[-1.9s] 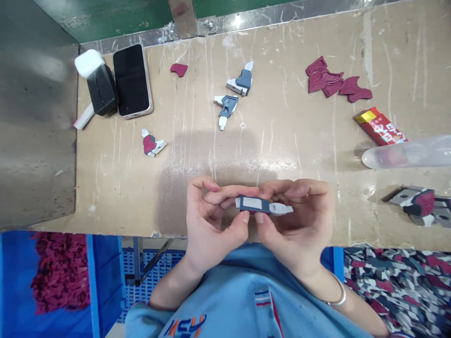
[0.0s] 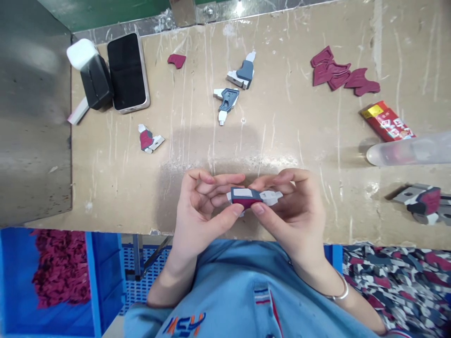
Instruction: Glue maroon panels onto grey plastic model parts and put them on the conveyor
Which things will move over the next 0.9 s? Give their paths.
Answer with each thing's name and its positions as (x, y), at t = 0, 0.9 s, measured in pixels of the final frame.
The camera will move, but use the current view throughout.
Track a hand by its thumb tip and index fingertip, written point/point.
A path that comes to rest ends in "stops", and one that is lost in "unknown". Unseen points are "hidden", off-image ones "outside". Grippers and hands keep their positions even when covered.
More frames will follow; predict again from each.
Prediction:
left hand: (248, 204)/(212, 188) (250, 201)/(209, 180)

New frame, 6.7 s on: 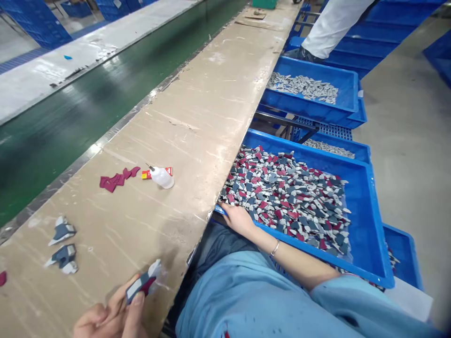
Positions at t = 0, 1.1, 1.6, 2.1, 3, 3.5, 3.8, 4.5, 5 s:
grey and white plastic model part: (143, 283) (143, 267) (173, 252) (116, 319) (101, 330) (96, 333) (98, 330) (101, 336) (116, 316)
right hand: (216, 217)/(217, 207) (140, 267)/(153, 253) (170, 255)/(177, 235) (105, 320)/(129, 291) (94, 321)/(109, 311) (94, 320)/(105, 313) (102, 312)/(110, 307) outside/(109, 300) (100, 327)/(126, 288)

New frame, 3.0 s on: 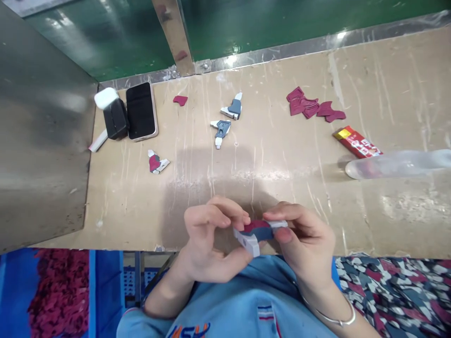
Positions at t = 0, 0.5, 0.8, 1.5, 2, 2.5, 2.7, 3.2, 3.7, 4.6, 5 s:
grey and white plastic model part: (258, 232) (251, 227) (253, 227) (256, 236) (258, 229) (388, 263) hidden hidden hidden hidden hidden
grey and white plastic model part: (221, 131) (221, 131) (221, 131) (221, 131) (221, 131) (221, 131) (219, 128) (239, 162) (235, 171) (245, 209) (245, 209)
clear glue bottle with needle tip: (398, 164) (398, 164) (398, 164) (398, 164) (398, 164) (398, 164) (398, 164) (398, 164) (407, 151) (310, 207) (309, 213)
left hand: (256, 243)/(233, 235) (266, 246)/(221, 234) (272, 254)/(235, 222) (276, 285)/(272, 220) (268, 259)/(274, 214) (262, 216)/(263, 180) (228, 139)/(216, 120) (242, 171)/(246, 133) (240, 170)/(232, 151) (257, 222)/(245, 188) (258, 223)/(245, 189)
right hand: (275, 229)/(263, 221) (268, 223)/(256, 217) (272, 224)/(260, 217) (259, 234)/(262, 210) (261, 231)/(262, 210) (384, 266)/(381, 251) outside outside/(411, 217) (419, 135)/(392, 148) (309, 216)/(300, 195) (318, 225)/(303, 195)

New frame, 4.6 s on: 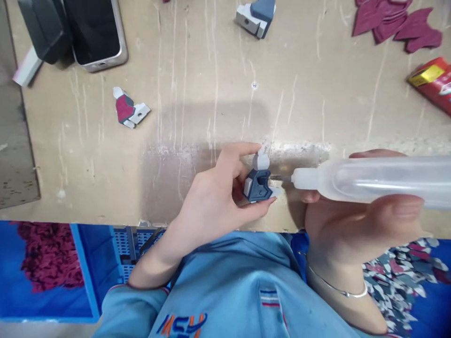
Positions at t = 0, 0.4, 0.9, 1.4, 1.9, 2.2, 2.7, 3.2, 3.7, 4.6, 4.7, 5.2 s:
grey and white plastic model part: (259, 181) (259, 181) (258, 181) (256, 181) (257, 183) (258, 183) (255, 185) (252, 186) (254, 184) (253, 190) stops
clear glue bottle with needle tip: (381, 181) (372, 190) (370, 206) (381, 203) (385, 192) (412, 202) outside stops
maroon panel: hidden hidden hidden hidden hidden hidden hidden (320, 49) (287, 128) (258, 196) (260, 196) (254, 193)
left hand: (269, 198)/(261, 152) (270, 199)/(261, 153) (259, 200)/(259, 151) (270, 197)/(256, 150) (268, 200)/(258, 152) (262, 198)/(254, 153) (255, 196)/(250, 158) (257, 200)/(251, 159) (264, 204)/(254, 158) (260, 209)/(250, 166) (261, 209)/(251, 166) (256, 208)/(255, 158)
right hand: (412, 199)/(353, 163) (419, 214)/(355, 163) unknown

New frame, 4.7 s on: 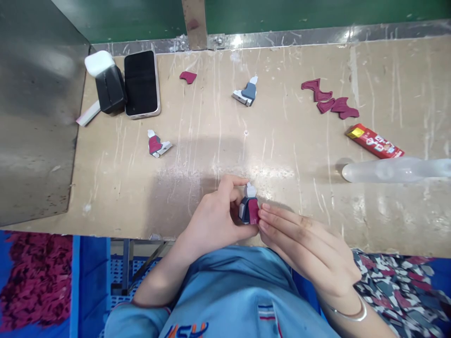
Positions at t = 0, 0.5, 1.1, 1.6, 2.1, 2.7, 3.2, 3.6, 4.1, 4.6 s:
maroon panel: (254, 210) (250, 209) (246, 211) (240, 210) (247, 206) (246, 204) (249, 200) (258, 218) hidden hidden
left hand: (256, 223)/(247, 188) (252, 222)/(250, 182) (264, 220)/(244, 183) (261, 224)/(244, 183) (255, 210)/(251, 185) (247, 207)/(254, 176) (246, 207)/(259, 182) (259, 221)/(249, 184) (250, 227)/(233, 180) (255, 220)/(209, 186)
right hand: (270, 235)/(267, 222) (259, 222)/(246, 224) (260, 224)/(285, 223) (256, 226)/(280, 229) (256, 223)/(287, 222) (251, 221)/(284, 220) (249, 219)/(277, 219) (252, 218)/(278, 193) (259, 220)/(276, 210) (255, 211)/(279, 210)

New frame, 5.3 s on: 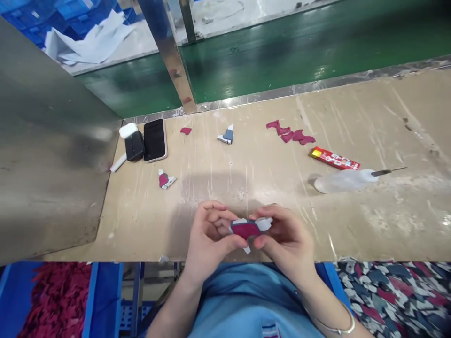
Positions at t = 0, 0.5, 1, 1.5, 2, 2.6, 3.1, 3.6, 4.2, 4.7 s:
grey and white plastic model part: (249, 229) (249, 232) (251, 240) (290, 239) hidden hidden hidden hidden hidden hidden
grey and white plastic model part: (227, 136) (227, 136) (227, 136) (227, 136) (230, 131) (218, 165) (228, 203) (239, 214) stops
clear glue bottle with needle tip: (345, 180) (345, 180) (345, 180) (345, 180) (345, 180) (345, 180) (353, 172) (305, 213) (299, 216) hidden
left hand: (251, 240)/(222, 211) (241, 235)/(248, 231) (247, 241)/(245, 237) (255, 254)/(252, 215) (224, 146)/(231, 133) (221, 172)/(202, 160) (217, 214)/(212, 189) (247, 229)/(235, 197) (248, 231)/(237, 198) (244, 231)/(238, 198)
right hand: (251, 239)/(252, 218) (251, 241)/(251, 227) (248, 252)/(249, 239) (285, 245)/(308, 227) (406, 302)/(423, 314) (443, 192)/(324, 183) (379, 151)/(331, 180) (301, 217)/(290, 204) (284, 222)/(283, 206) unknown

